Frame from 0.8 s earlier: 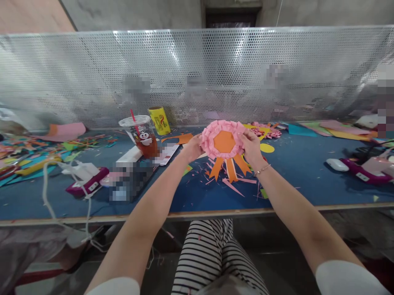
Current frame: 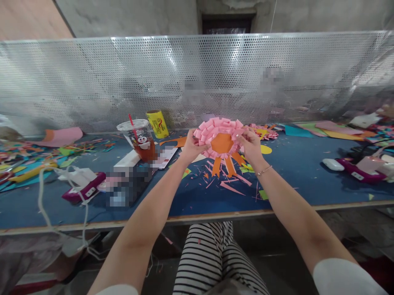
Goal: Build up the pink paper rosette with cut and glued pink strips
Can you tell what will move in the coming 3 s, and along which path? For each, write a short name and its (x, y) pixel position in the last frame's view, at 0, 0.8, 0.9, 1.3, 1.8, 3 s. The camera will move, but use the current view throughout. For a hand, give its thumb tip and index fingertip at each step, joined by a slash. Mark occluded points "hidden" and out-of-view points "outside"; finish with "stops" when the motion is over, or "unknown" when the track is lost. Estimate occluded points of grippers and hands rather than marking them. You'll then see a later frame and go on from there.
pink paper rosette with orange center and tails: (221, 141) (225, 151) (226, 151) (225, 151) (224, 153) (211, 165)
left hand: (210, 147)/(200, 133) (214, 151)/(209, 131) (213, 151)/(210, 131) (212, 151)/(210, 133) (211, 151)/(210, 133) (205, 157)/(205, 151)
right hand: (237, 136)/(239, 138) (238, 138)/(237, 132) (238, 138)/(237, 133) (236, 139)/(232, 136) (238, 135)/(234, 136) (246, 134)/(247, 130)

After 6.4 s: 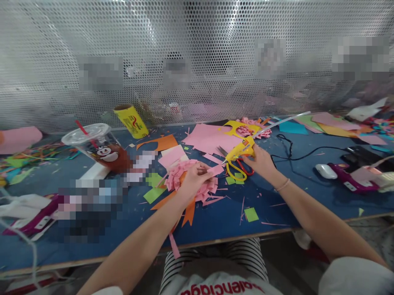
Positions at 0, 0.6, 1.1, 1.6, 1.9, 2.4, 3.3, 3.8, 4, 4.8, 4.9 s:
yellow hot glue gun: (242, 148) (241, 149) (241, 149) (255, 150) (260, 153) stops
pink paper strip: (215, 170) (216, 169) (214, 167) (211, 164) (211, 160) (209, 165) (212, 164) (227, 154) (225, 149) (211, 160) (211, 161)
left hand: (215, 173)/(209, 170) (214, 172)/(209, 169) (212, 170)/(206, 167) (209, 167)/(204, 164) (213, 167)/(206, 162) (179, 172)/(175, 164) (177, 164)/(176, 157) (180, 171)/(171, 156) (179, 175)/(169, 155) (182, 179)/(174, 157) (182, 179)/(174, 158)
right hand: (243, 156)/(247, 149) (244, 156)/(248, 150) (244, 156)/(249, 148) (248, 154)/(251, 148) (208, 166)/(206, 165) (207, 168)/(207, 170) (210, 169)/(207, 171) (224, 156)/(220, 157) (226, 153)/(221, 149) (216, 165)/(208, 158) (217, 165)/(209, 158)

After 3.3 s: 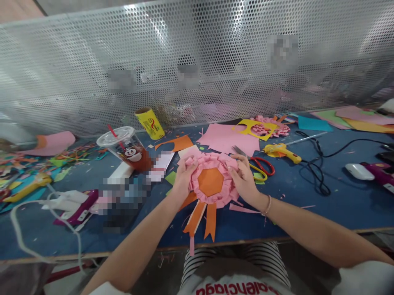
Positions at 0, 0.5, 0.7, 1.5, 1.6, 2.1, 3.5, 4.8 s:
pink paper rosette with orange center and tails: (211, 180) (210, 177) (211, 178) (214, 182) (214, 183) (214, 182) (215, 184) (219, 191)
pink paper strip: (233, 162) (249, 152) (246, 147) (231, 159) (231, 160) (230, 160) (230, 161) (232, 164)
left hand: (198, 163)/(196, 156) (202, 170)/(192, 155) (201, 173)/(190, 154) (204, 178)/(195, 156) (204, 178)/(195, 157) (204, 174)/(196, 157) (205, 177)/(196, 159) (209, 182)/(203, 165)
right hand: (231, 168)/(228, 170) (247, 155)/(242, 155) (247, 152)/(242, 147) (237, 164)/(228, 157) (238, 164)/(229, 157) (235, 166)/(228, 160) stops

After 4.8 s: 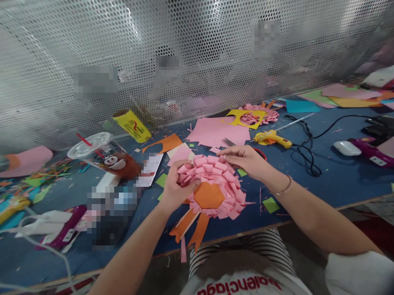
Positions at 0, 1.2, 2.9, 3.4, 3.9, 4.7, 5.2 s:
pink paper rosette with orange center and tails: (210, 190) (208, 184) (202, 183) (195, 177) (192, 182) (187, 188) (187, 188)
yellow hot glue gun: (271, 138) (271, 138) (271, 138) (271, 138) (271, 138) (268, 138) (269, 128)
left hand: (199, 182)/(191, 164) (195, 185)/(184, 172) unknown
right hand: (222, 159)/(217, 157) (226, 179)/(214, 157) (230, 210)/(220, 215) (239, 175)/(240, 165) (241, 146)/(238, 145) (280, 142)/(280, 139) (281, 137)/(277, 133)

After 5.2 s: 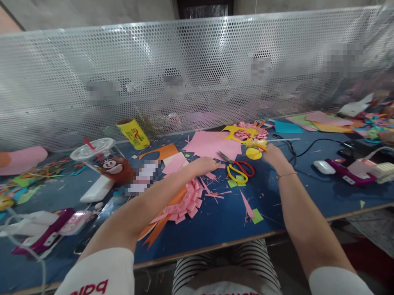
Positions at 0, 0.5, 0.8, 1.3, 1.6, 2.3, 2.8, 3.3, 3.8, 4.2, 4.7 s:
yellow hot glue gun: (259, 145) (249, 139) (240, 143) (228, 157) (227, 159) (224, 162) (223, 162) (223, 162) (225, 160) (229, 154) (233, 163)
pink paper strip: (219, 166) (209, 159) (200, 167) (205, 164) (204, 165) (203, 164) (203, 164) (203, 165) (200, 166) (198, 162) (200, 168)
left hand: (213, 169)/(218, 168) (213, 159)/(213, 157) (204, 163)/(202, 163) (206, 166)/(203, 167) (206, 165)/(203, 166) (204, 164)/(201, 166) (204, 164)/(200, 166) (203, 164)/(200, 166) (200, 164)/(198, 165) (199, 165)/(197, 164) (203, 167)/(198, 165)
right hand: (268, 153)/(266, 149) (254, 149)/(252, 144) (239, 152)/(243, 143) (229, 162)/(231, 154) (229, 163)/(229, 155) (229, 163)/(230, 159) (228, 164)/(228, 160) (229, 163)/(230, 159) (231, 161)/(231, 158) (229, 161)/(236, 152) (234, 164)/(237, 159)

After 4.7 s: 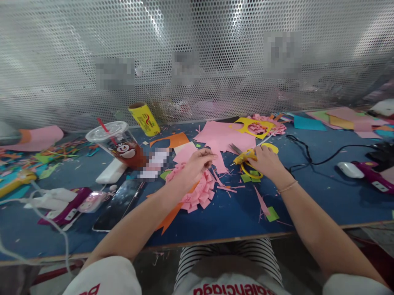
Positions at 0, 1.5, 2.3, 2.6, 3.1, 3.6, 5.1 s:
yellow hot glue gun: (247, 157) (260, 160) stops
pink paper strip: (217, 159) (227, 158) (227, 159) (227, 158) (227, 160) (229, 164) (230, 164)
left hand: (218, 158)/(213, 156) (226, 166)/(225, 165) (226, 168)/(226, 167) (225, 168)/(225, 166) (230, 166)/(223, 167) (229, 167)/(227, 169) (229, 170)/(227, 171)
right hand: (248, 158)/(252, 153) (230, 162)/(233, 162) (230, 160)/(234, 157) (230, 160)/(231, 159) (229, 163)/(231, 162) (229, 164)/(232, 163) (228, 168)/(228, 163)

